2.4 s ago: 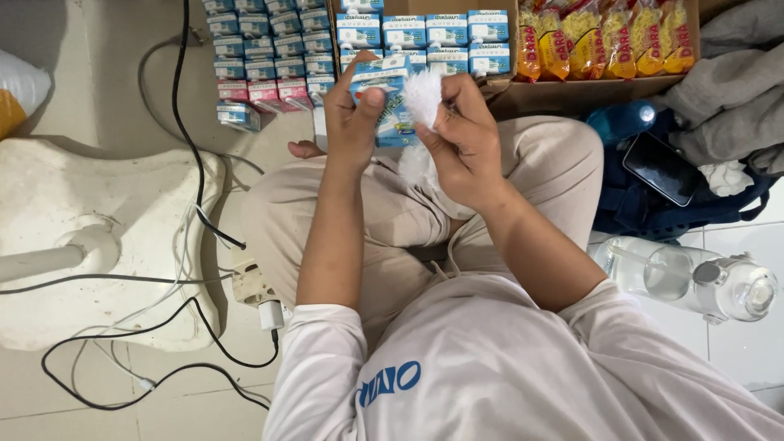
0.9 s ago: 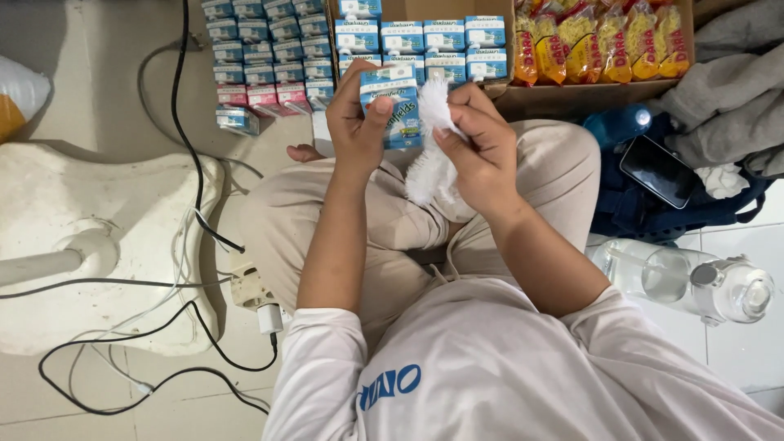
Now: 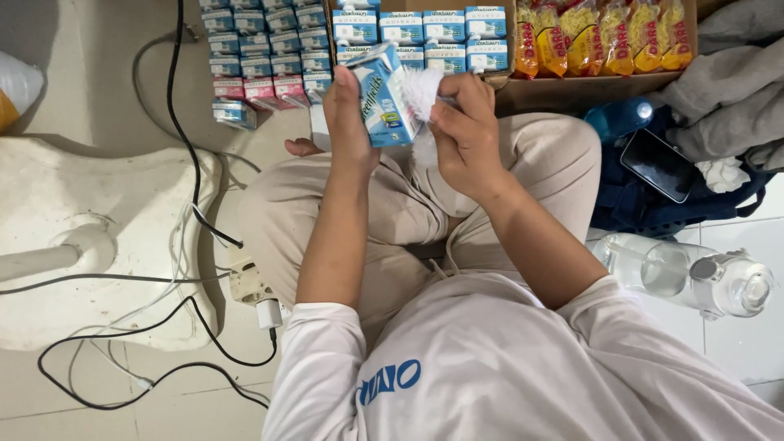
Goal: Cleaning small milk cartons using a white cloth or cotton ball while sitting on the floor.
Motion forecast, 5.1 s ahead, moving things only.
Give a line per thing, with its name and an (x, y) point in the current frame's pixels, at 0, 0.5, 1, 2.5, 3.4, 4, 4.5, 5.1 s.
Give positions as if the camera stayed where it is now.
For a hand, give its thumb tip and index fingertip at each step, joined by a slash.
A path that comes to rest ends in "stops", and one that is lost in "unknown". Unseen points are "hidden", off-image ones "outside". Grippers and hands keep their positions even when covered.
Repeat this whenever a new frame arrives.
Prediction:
small blue milk carton: (383, 98) (381, 94) (401, 124) (419, 100) (410, 104) (411, 113) (400, 109) (380, 94)
white cloth: (423, 110) (447, 132) (438, 92) (453, 120) (456, 78) (441, 89) (436, 114) (412, 104)
left hand: (337, 74)/(375, 68) (327, 73)/(371, 72) (388, 94)/(409, 78) (444, 133)/(420, 71) (438, 118)/(407, 71) (442, 135)/(411, 84) (405, 146)/(412, 93) (373, 125)/(404, 86)
right hand: (431, 122)/(423, 111) (454, 130)/(453, 110) (424, 102)/(425, 78) (455, 110)/(456, 83) (427, 117)/(423, 96) (405, 137)/(419, 98) (404, 153)/(421, 93) (385, 141)/(405, 106)

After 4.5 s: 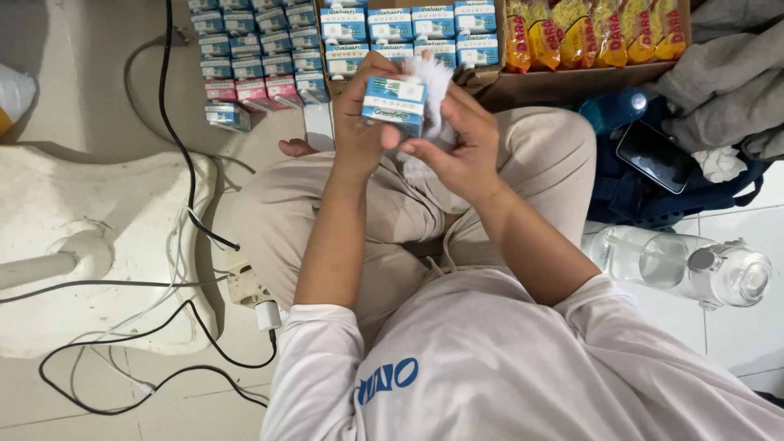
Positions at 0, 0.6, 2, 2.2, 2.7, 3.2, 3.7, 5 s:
small blue milk carton: (394, 105) (374, 90) (374, 125) (369, 129) (356, 110) (371, 103) stops
white cloth: (431, 110) (406, 100) (411, 91) (395, 92) (404, 144) (406, 135) (402, 113) (406, 131)
left hand: (400, 143)/(406, 89) (368, 122)/(399, 82) (349, 118)/(400, 84) (353, 112)/(400, 76) (321, 101)/(373, 68) (365, 112)/(369, 54) (364, 109)/(368, 58) (342, 96)/(388, 67)
right hand: (399, 150)/(416, 89) (380, 138)/(399, 102) (383, 156)/(400, 103) (361, 180)/(383, 116) (425, 152)/(405, 142) (426, 149)/(404, 139) (409, 119)/(383, 114) (417, 145)/(402, 139)

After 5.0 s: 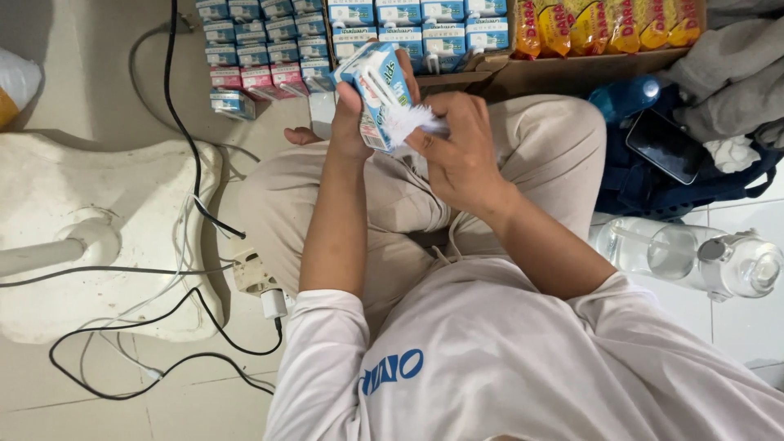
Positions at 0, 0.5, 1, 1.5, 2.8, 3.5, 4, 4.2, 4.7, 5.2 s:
small blue milk carton: (376, 96) (391, 101) (373, 100) (389, 72) (394, 93) (390, 81) (396, 93) (393, 93) (380, 86) (393, 95)
white cloth: (410, 126) (415, 118) (415, 137) (452, 99) (427, 107) (422, 111) (422, 80) (419, 77) (413, 130) (420, 73)
left hand: (347, 90)/(393, 61) (375, 96)/(396, 63) (331, 102)/(400, 80) (341, 62)/(397, 26) (360, 53)/(421, 47) (350, 49)/(402, 33) (359, 52)/(414, 37) (355, 55)/(415, 41) (337, 51)/(400, 33) (358, 59)/(406, 65)
right hand: (421, 140)/(407, 134) (428, 137)/(416, 127) (430, 150)/(411, 149) (463, 99)/(477, 55) (437, 104)/(431, 108) (436, 118)/(425, 120) (439, 92)/(427, 86) (431, 94)/(420, 84) (430, 135)/(418, 136) (430, 83)/(424, 81)

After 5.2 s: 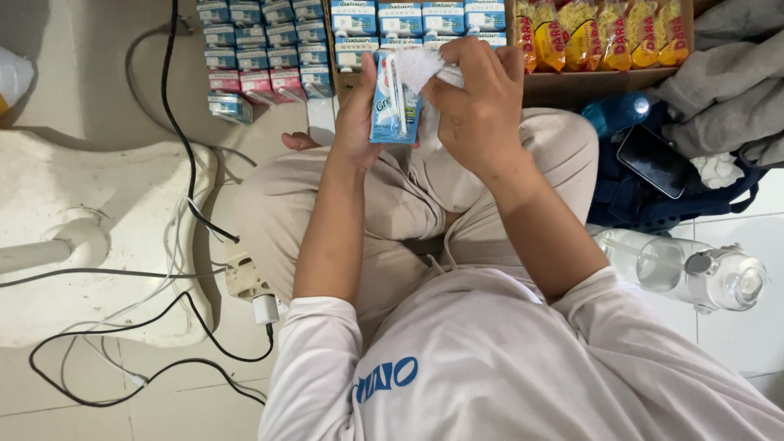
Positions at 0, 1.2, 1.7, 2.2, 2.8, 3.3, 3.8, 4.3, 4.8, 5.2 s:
small blue milk carton: (394, 98) (374, 74) (366, 73) (365, 73) (373, 74) (375, 74) (387, 67) (364, 72) (362, 64) (371, 56)
white cloth: (423, 76) (418, 130) (406, 144) (406, 144) (401, 144) (399, 146) (394, 134) (401, 135) (418, 104) (415, 117)
left hand: (361, 61)/(408, 68) (332, 67)/(366, 18) (319, 81)/(358, 19) (320, 81)/(354, 19) (331, 83)/(359, 18) (331, 81)/(361, 20) (359, 83)/(380, 31) (316, 64)/(354, 16) (307, 65)/(354, 9) (320, 68)/(345, 10)
right hand: (432, 87)/(426, 85) (440, 139)/(429, 121) (428, 142)/(411, 124) (424, 137)/(411, 124) (419, 134)/(408, 120) (417, 132)/(402, 119) (413, 121)/(397, 111) (428, 152)/(408, 144) (420, 128)/(418, 106) (433, 128)/(426, 126)

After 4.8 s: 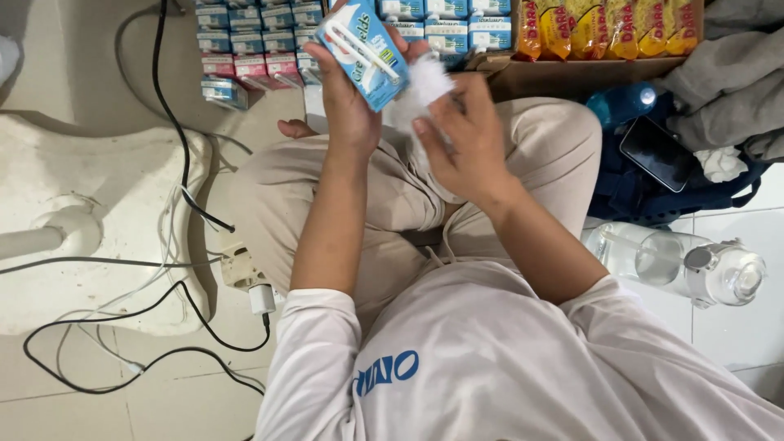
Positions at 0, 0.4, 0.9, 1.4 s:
small blue milk carton: (364, 54) (374, 46) (385, 53) (378, 57)
white cloth: (421, 96) (418, 110) (436, 82) (429, 75)
left hand: (307, 54)/outside (320, 58)/outside (346, 56)/(368, 9) (345, 54)/(374, 13)
right hand: (422, 120)/(421, 98) (436, 121)/(429, 118) (432, 109)/(424, 99) (431, 99)/(422, 77)

